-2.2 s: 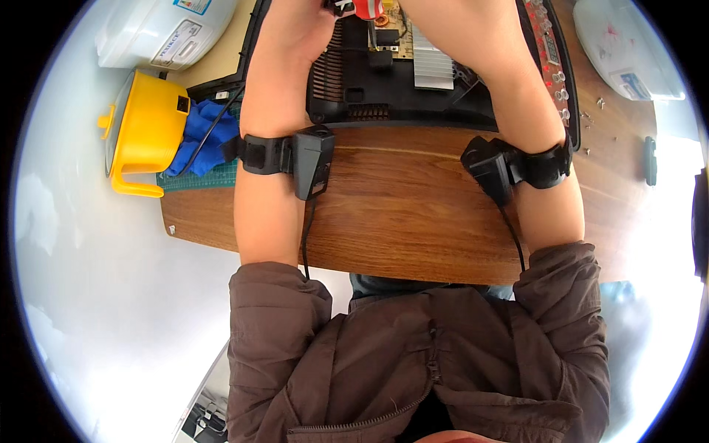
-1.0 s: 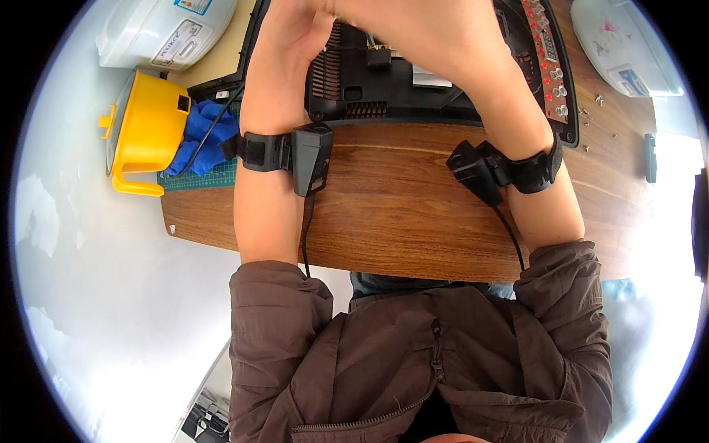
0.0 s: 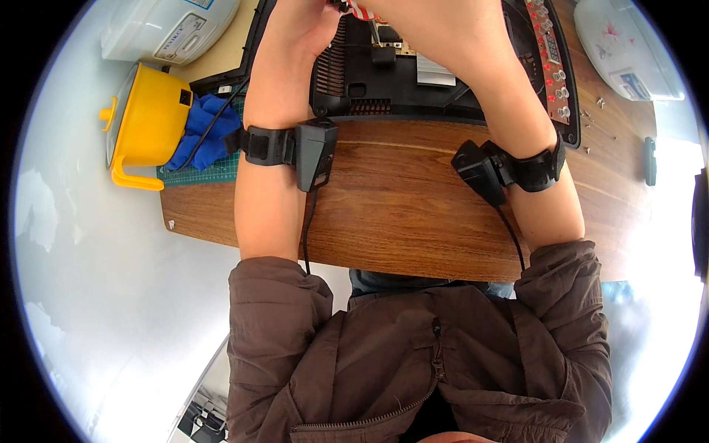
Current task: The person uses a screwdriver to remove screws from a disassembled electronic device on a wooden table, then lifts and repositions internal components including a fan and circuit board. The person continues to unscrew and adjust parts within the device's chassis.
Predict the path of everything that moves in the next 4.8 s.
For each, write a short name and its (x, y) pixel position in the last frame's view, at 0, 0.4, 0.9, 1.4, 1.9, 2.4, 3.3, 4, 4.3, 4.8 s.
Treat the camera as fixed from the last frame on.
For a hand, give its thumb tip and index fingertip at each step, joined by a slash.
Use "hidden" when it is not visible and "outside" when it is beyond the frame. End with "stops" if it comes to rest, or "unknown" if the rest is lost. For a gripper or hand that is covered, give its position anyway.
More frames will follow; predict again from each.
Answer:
red and white flag-pattern screwdriver: (363, 12) (365, 10) (361, 11) (368, 9) (368, 8) (368, 9) (361, 10) (374, 10) (370, 9) (377, 7)

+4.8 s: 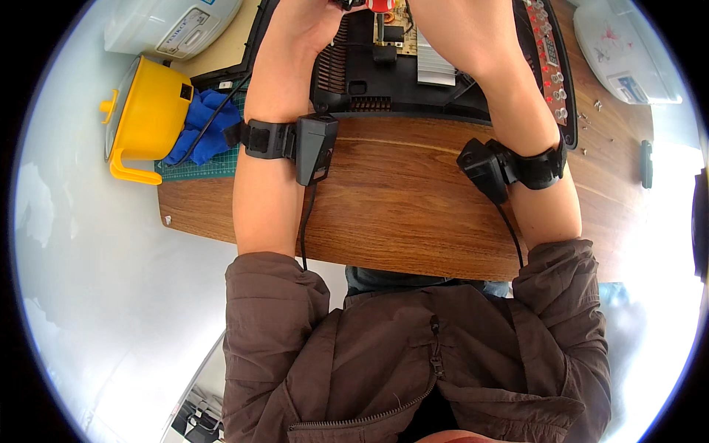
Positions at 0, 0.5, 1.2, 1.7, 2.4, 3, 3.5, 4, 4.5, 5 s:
red and white flag-pattern screwdriver: (381, 7) (383, 6) (385, 3) (385, 0) (399, 3) outside outside (411, 6) (416, 5) (400, 22)
left hand: outside outside outside outside outside (418, 9)/outside (401, 80)/(401, 63) (398, 89)/(390, 78) (395, 86)/(391, 70) (397, 83)/(390, 70)

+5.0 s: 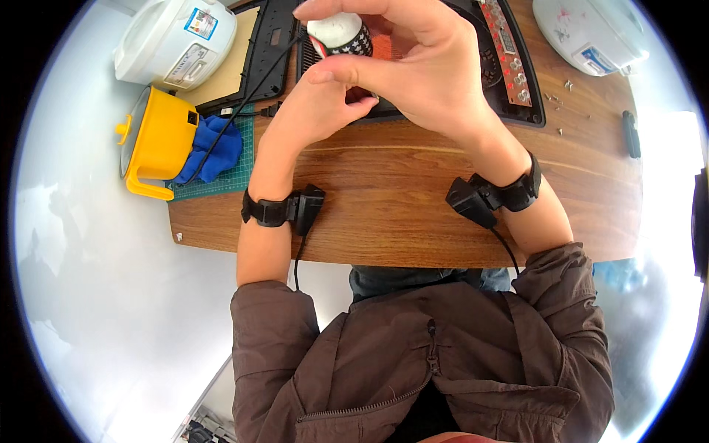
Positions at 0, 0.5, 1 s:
red and white flag-pattern screwdriver: (345, 42) (352, 27) (354, 53)
right hand: (328, 61)/outside (348, 52)/outside outside

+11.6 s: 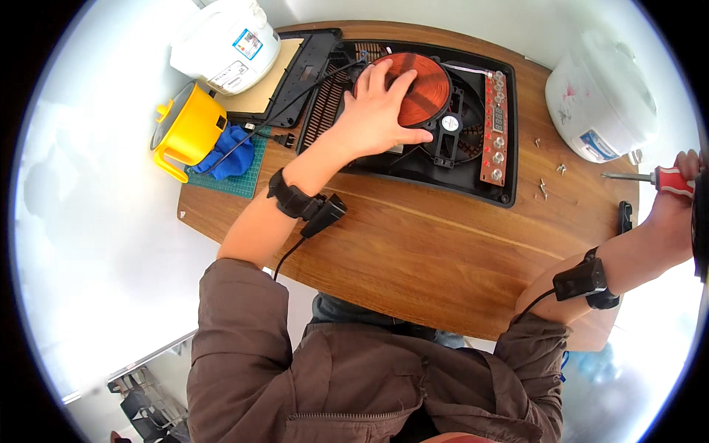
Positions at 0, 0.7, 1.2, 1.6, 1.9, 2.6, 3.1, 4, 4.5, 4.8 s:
red and white flag-pattern screwdriver: hidden (598, 116) (520, 86) (422, 127) (422, 119) (451, 94) stops
round copper induction coil: (410, 89) (412, 74) (390, 50) (381, 36) (347, 33) (345, 35) hidden hidden hidden hidden
left hand: (425, 142)/(410, 73) (427, 110)/(412, 62) (383, 63)/(392, 40) (368, 50)/(375, 30) (351, 32)/(356, 24) (348, 27)/(358, 23) (356, 28)/(369, 28) stops

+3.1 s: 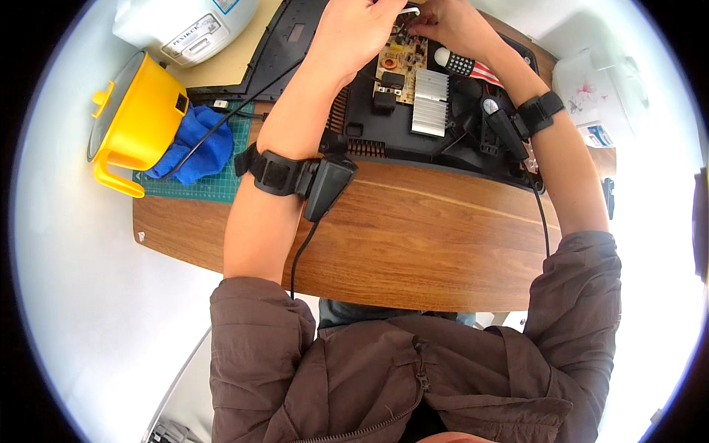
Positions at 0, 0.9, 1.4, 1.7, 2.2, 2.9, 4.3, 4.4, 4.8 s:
round copper induction coil: hidden hidden hidden hidden hidden hidden (547, 38) (598, 88) (598, 231)
left hand: outside outside outside outside outside outside outside/(526, 19) (516, 8)/(538, 39) (511, 33)/(517, 48)
right hand: (418, 30)/(418, 24) (419, 25)/(417, 18) (419, 30)/(415, 23) (420, 31)/(414, 26) (420, 31)/(413, 27) (418, 27)/(411, 25) (602, 79)/(582, 62) (633, 128)/(616, 111) (610, 257)/(604, 249)

